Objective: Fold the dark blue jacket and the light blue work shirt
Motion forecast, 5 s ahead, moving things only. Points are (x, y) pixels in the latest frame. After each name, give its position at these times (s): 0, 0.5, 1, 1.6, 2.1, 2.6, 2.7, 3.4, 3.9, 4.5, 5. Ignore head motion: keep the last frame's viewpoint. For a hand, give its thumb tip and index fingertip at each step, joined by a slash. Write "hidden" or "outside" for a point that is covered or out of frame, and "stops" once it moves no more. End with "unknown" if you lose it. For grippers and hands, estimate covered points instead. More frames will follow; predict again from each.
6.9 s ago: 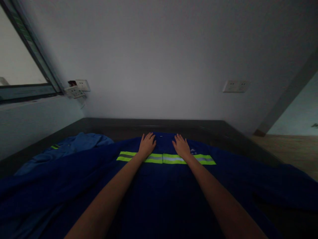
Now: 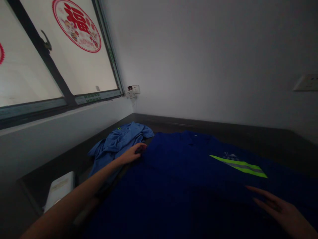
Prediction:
dark blue jacket: (181, 186) (186, 190) (184, 191) (183, 177) (186, 179) (186, 184) (186, 184) (182, 183) (184, 189) stops
left hand: (140, 155)/(147, 147) (140, 156)/(144, 155) (145, 145)/(149, 145) (159, 131)/(158, 133) (161, 131)/(160, 131) (159, 139)/(160, 136) (162, 143)/(160, 138) (160, 139)/(159, 134) (137, 160)/(148, 155) (138, 156)/(142, 154) (139, 157)/(141, 157)

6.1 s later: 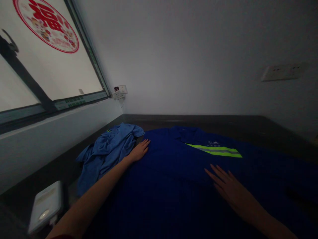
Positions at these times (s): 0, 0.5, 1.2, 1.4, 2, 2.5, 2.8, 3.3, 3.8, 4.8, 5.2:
dark blue jacket: (174, 181) (174, 181) (174, 181) (174, 181) (174, 181) (174, 181) (174, 181) (174, 181) (198, 167) (196, 169) (196, 171)
left hand: (148, 148)/(151, 142) (147, 147)/(150, 140) (166, 146)/(170, 140) (187, 161)/(190, 152) (187, 162)/(190, 152) (207, 167)/(215, 162) (247, 183)/(249, 171) (246, 180)/(251, 170) stops
right hand: (211, 185)/(204, 171) (212, 185)/(205, 171) (213, 184)/(205, 170) (213, 185)/(205, 170) (219, 180)/(212, 167) (266, 188)/(255, 174) outside outside outside outside outside

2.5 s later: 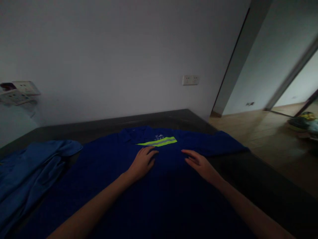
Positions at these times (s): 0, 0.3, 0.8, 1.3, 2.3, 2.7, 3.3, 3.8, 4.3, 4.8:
dark blue jacket: (144, 179) (144, 179) (144, 179) (146, 161) (143, 165) (142, 168) (142, 167) (141, 167) (140, 177) (141, 180)
left hand: (153, 160)/(158, 153) (179, 160)/(180, 150) (179, 158)/(181, 149) (179, 157)/(181, 149) (179, 157)/(181, 150) (179, 158)/(181, 150) (179, 158)/(181, 149) (177, 153)/(179, 147) (128, 144)/(132, 144) (164, 154)/(159, 143)
right hand: (185, 159)/(181, 152) (229, 148)/(227, 143) (213, 134)/(213, 134) (221, 127)/(219, 126) (234, 141)/(233, 141) (239, 143)/(237, 145) unknown

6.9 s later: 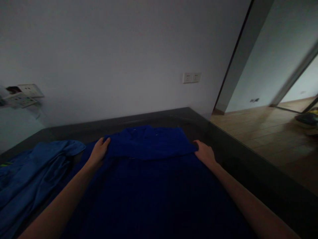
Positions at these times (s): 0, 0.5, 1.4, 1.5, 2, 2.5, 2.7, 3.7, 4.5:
left hand: (112, 138)/(112, 139) (106, 148)/(103, 148) (110, 156)/(109, 148) (111, 159)/(111, 152) (110, 165)/(111, 157) (151, 162)/(157, 154) (178, 160)/(187, 151) (193, 155)/(195, 152) (193, 157)/(196, 150)
right hand: (193, 147)/(193, 142) (195, 151)/(192, 146) (200, 155)/(197, 155) (201, 155)/(197, 156) (202, 159)/(198, 159) (196, 156)/(194, 148) (195, 157)/(194, 148) (202, 154)/(199, 151) (202, 153)/(202, 156)

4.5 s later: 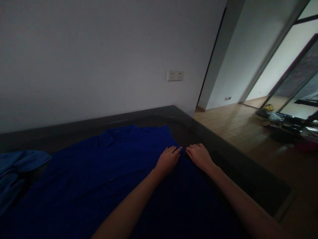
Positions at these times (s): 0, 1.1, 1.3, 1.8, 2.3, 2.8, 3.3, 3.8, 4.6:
dark blue jacket: (127, 183) (127, 182) (129, 185) (129, 185) (129, 185) (128, 191) (129, 188) stops
left hand: (179, 156)/(182, 148) (183, 160)/(182, 151) (183, 160)/(182, 151) (158, 163)/(162, 157) (80, 169)/(74, 163) (79, 162)/(73, 149) (82, 170)/(77, 160) (106, 168)/(109, 157) unknown
right hand: (187, 151)/(188, 153) (161, 136)/(163, 130) (157, 134)/(162, 129) (157, 133)/(162, 127) (161, 155)/(161, 145) (165, 156)/(161, 150) (164, 155)/(160, 150) (161, 136)/(164, 131) (171, 135)/(174, 134)

